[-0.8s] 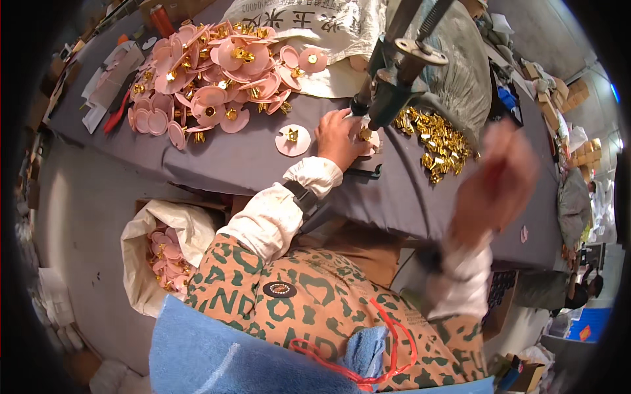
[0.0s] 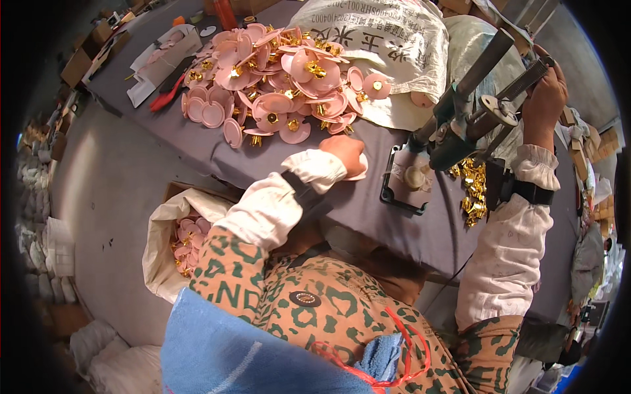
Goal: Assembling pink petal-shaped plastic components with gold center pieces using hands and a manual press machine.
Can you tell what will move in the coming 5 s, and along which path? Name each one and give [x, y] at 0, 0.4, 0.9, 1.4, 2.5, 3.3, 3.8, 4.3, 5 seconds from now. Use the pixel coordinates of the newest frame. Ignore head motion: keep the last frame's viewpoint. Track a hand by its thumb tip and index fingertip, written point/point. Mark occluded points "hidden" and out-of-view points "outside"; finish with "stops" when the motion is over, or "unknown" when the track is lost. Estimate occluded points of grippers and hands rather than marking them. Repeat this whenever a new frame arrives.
metal press lever with red grip: [505, 131] [506, 128] [497, 131] [501, 130] [506, 131] [499, 125] [498, 189] [506, 128] [504, 129]
pink disc with gold center: [356, 169] [253, 188] hidden hidden hidden hidden hidden hidden hidden
pink disc with gold center: [359, 163] [254, 182] hidden hidden hidden hidden hidden hidden hidden
pink disc with gold center: hidden hidden hidden [321, 164] [408, 175] [340, 169] [340, 169] [340, 169] [260, 187]
pink disc with gold center: hidden hidden hidden hidden hidden [397, 168] [412, 174] [411, 172] [263, 180]
left hand: [361, 164]/[355, 153] [252, 185]/[248, 177] [276, 108]/[276, 95] [322, 167]/[311, 160] [412, 178]/[410, 147] [400, 173]/[401, 155] [410, 183]/[410, 156] [420, 175]/[414, 150] [260, 185]/[255, 172]
right hand: [540, 58]/[536, 49] [540, 59]/[536, 50] [535, 56]/[531, 46] [533, 52]/[532, 49] [559, 86]/[553, 75] [541, 58]/[534, 53] [507, 227]/[508, 225] [553, 79]/[549, 65] [530, 74]/[535, 52]

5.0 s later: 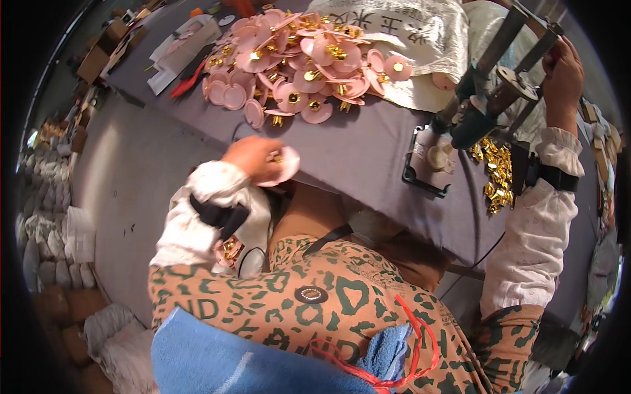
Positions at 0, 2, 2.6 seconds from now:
pink disc with gold center: hidden [439, 158] [368, 154]
left hand: [280, 167]/[276, 154] [434, 159]/[436, 122] [354, 73]/[358, 58]
right hand: [547, 54]/[550, 31] [572, 58]/[568, 46] [563, 41]/[554, 32]

